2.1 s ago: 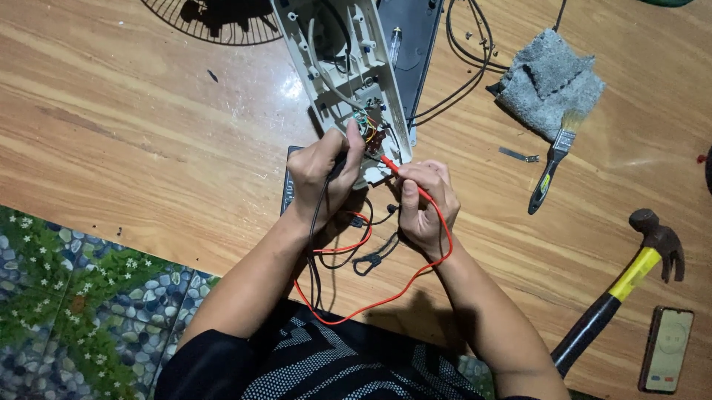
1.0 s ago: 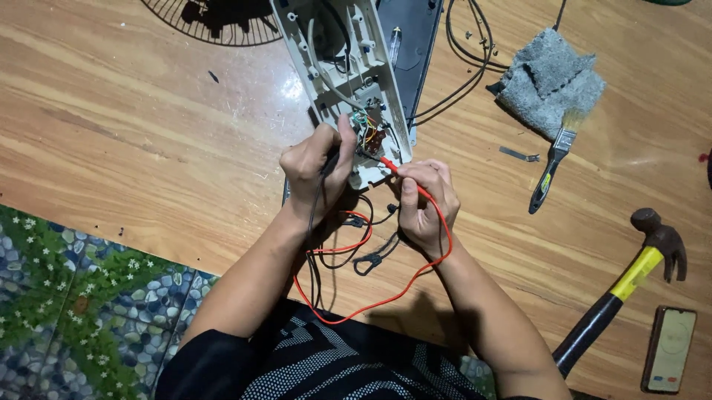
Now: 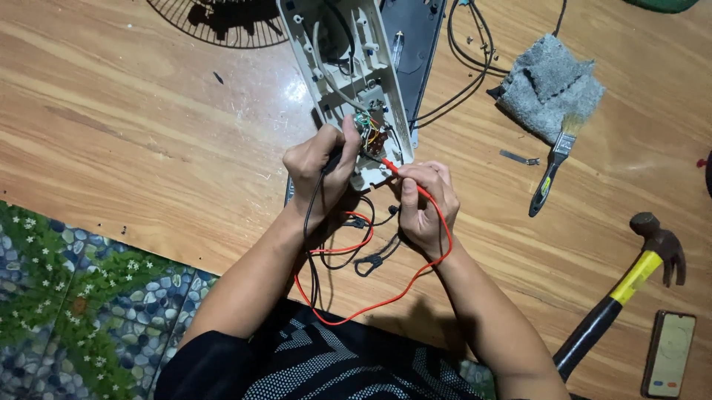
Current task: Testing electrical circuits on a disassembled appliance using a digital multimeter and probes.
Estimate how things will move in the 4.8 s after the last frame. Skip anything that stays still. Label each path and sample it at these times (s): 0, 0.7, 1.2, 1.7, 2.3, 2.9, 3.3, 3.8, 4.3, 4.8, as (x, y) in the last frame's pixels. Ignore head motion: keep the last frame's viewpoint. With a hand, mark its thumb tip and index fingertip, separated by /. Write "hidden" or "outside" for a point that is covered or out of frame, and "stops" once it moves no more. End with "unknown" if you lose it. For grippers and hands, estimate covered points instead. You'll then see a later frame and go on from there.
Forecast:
left hand: (350, 118)/(341, 157) (359, 126)/(348, 163) (356, 135)/(355, 153) (356, 134)/(355, 151) (357, 134)/(354, 148) (355, 130)/(347, 166) stops

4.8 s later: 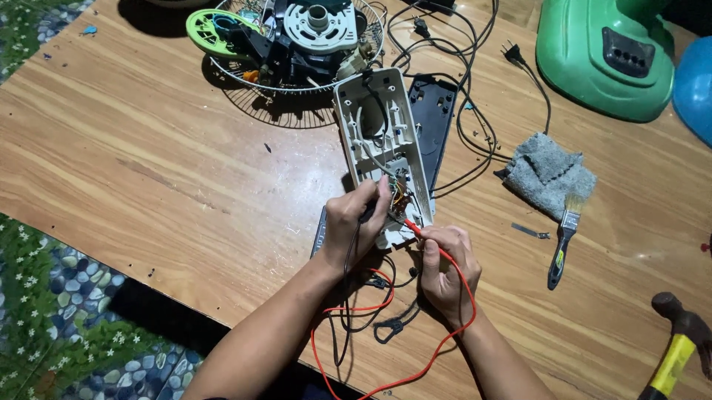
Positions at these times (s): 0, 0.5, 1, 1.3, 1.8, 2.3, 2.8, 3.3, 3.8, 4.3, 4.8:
black multimeter probe: (367, 210) (369, 212) (370, 212) (372, 212) (370, 206) (388, 197) (370, 197) (372, 199) (373, 200) (371, 199) (367, 195)
left hand: (389, 181)/(381, 211) (388, 179)/(379, 212) (390, 181)/(382, 214) (393, 183)/(384, 214) (388, 173)/(381, 208) (405, 181)/(396, 201) (391, 167)/(379, 200) (393, 169)/(383, 202) (396, 172)/(388, 202) (404, 174)/(378, 202) (396, 165)/(380, 199)

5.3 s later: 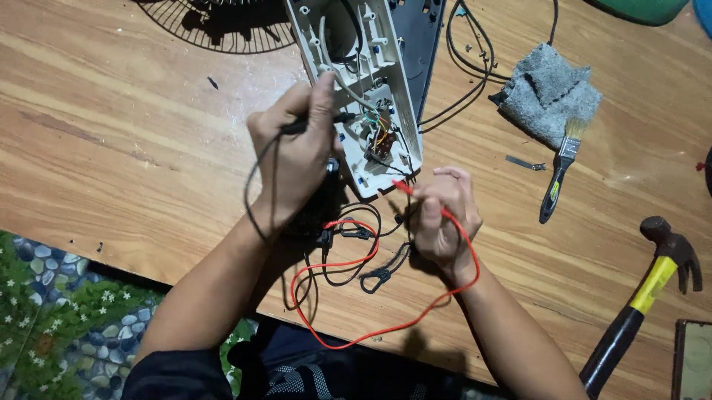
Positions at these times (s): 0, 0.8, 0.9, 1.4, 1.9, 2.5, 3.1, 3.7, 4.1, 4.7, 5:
red multimeter probe: (414, 193) (422, 182) (419, 177) (415, 172) stops
black multimeter probe: (303, 124) (324, 140) (331, 145) (335, 151) stops
left hand: (325, 92)/(334, 126) (356, 102)/(348, 149) (361, 104)/(352, 149) (368, 113)/(353, 151) (371, 110)/(353, 149) stops
right hand: (436, 202)/(420, 200) (450, 188)/(432, 191) (442, 181)/(425, 183) (433, 184)/(417, 178) stops

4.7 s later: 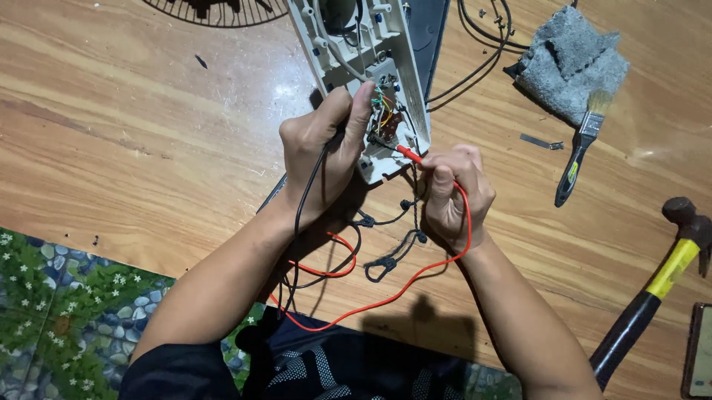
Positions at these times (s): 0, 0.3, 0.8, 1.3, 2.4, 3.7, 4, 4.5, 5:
red multimeter probe: (421, 160) (419, 159) (419, 160) (418, 160) (426, 181) (469, 107) (439, 90) (439, 86) (441, 94)
black multimeter probe: (336, 136) (336, 135) (339, 133) (344, 138) (372, 180) (340, 103) (347, 96) (343, 99) (341, 94)
left hand: (372, 85)/(355, 129) (372, 86)/(355, 130) (373, 87)/(352, 133) (384, 95)/(357, 133) (424, 161)/(398, 181) (359, 62)/(348, 103) (360, 58)/(351, 94) (363, 73)/(356, 102) (358, 58)/(345, 89)
right hand: (444, 169)/(423, 165) (444, 172)/(423, 165) (441, 171)/(422, 163) (429, 166)/(422, 162) (426, 185)/(422, 183) (465, 125)/(466, 115) (438, 86)/(432, 85) (457, 75)/(438, 85) (456, 87)/(449, 90)

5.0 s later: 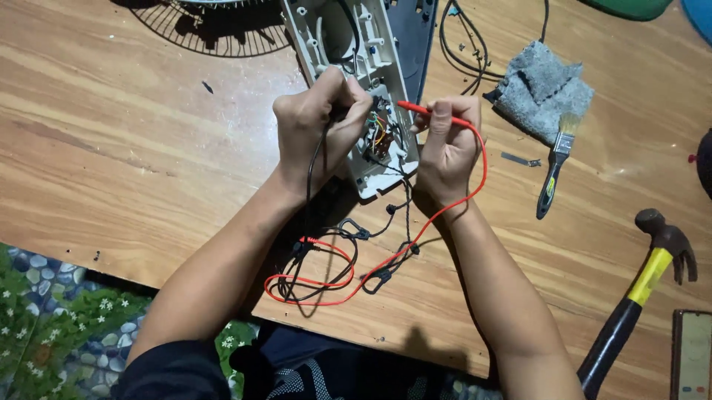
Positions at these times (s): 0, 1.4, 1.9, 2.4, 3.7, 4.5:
black multimeter probe: (337, 112) (329, 111) (327, 109) (363, 114) (360, 117) (356, 119)
left hand: (352, 81)/(341, 108) (347, 84)/(339, 104) (345, 86)/(344, 102) (395, 84)/(373, 110) (363, 91)/(372, 120) (356, 92)/(367, 120)

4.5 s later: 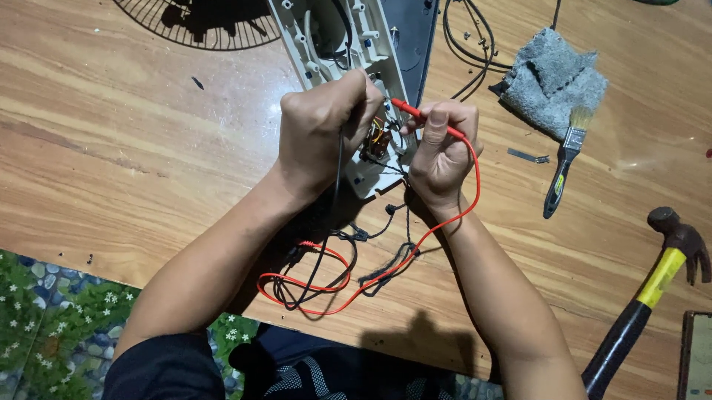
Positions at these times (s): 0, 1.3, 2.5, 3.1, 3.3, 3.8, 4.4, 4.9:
black multimeter probe: (352, 120) (349, 119) (348, 115) (343, 102) (335, 101) (335, 105) (345, 103) (344, 104)
white plastic fan housing with wiring: (343, 73) (343, 73) (334, 55) (339, 53) stops
left hand: (352, 91)/(364, 122) (357, 86)/(363, 119) (362, 74)/(354, 120) (369, 51)/(359, 106) (361, 51)/(354, 106) (363, 51)/(355, 105) (377, 56)/(356, 105) (377, 58)/(360, 109)

